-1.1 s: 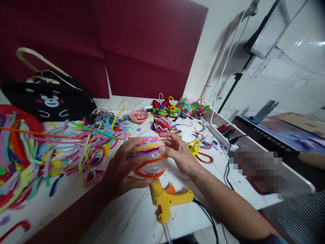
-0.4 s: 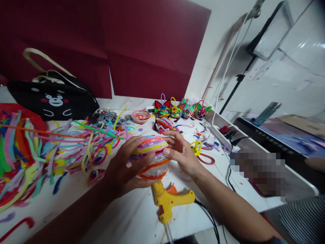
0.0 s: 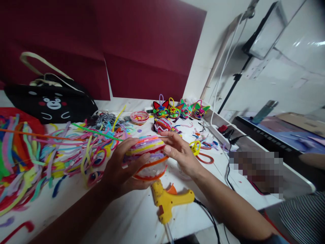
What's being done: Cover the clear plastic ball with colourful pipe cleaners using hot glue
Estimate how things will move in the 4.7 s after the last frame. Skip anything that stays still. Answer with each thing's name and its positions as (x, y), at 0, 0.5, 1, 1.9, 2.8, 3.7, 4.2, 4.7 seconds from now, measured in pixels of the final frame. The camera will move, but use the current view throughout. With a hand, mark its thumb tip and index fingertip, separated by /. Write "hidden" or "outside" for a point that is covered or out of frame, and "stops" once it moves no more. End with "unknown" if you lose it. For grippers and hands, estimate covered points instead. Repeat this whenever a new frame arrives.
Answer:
yellow hot glue gun: (166, 200) (166, 200) (164, 200) hidden (195, 185) (190, 185) (194, 184) (198, 182)
left hand: (149, 174)/(148, 158) (150, 171)/(143, 153) (150, 172)/(143, 153) (144, 172)/(147, 160) (140, 162)/(140, 155) (139, 163)/(143, 152) (138, 161)/(142, 149) (138, 162)/(139, 147)
right hand: (161, 148)/(160, 137) (173, 163)/(170, 157) (177, 210)/(167, 193) unknown

